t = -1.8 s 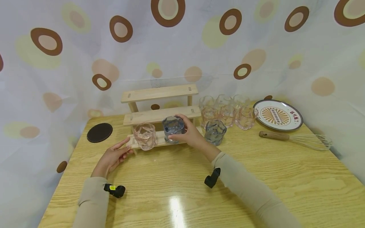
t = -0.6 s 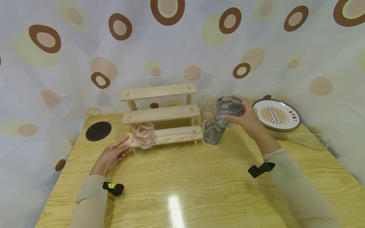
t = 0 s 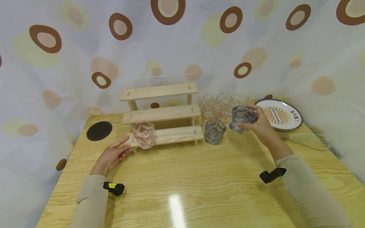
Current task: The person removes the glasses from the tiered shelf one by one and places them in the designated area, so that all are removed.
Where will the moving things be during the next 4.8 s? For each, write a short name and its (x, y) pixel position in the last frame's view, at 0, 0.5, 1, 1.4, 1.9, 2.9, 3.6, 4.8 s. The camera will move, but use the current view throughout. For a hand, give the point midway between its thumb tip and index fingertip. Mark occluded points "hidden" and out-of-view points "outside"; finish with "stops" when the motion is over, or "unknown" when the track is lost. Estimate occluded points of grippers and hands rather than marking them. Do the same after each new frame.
blue faceted glass: (243, 118) (240, 127) (235, 130) (235, 130) (234, 129) stops
right hand: (244, 114) (241, 122) (237, 124) (237, 124) (237, 124) (245, 120) (233, 112) (161, 127)

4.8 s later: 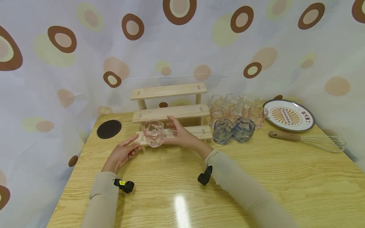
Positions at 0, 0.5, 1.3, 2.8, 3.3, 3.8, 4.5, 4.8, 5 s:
pink faceted glass: (153, 134) (153, 133) (155, 134) (225, 119) (258, 118) (270, 124) (268, 129) stops
right hand: (170, 126) (159, 127) (159, 130) (226, 113) (261, 112) (273, 117) (268, 123) stops

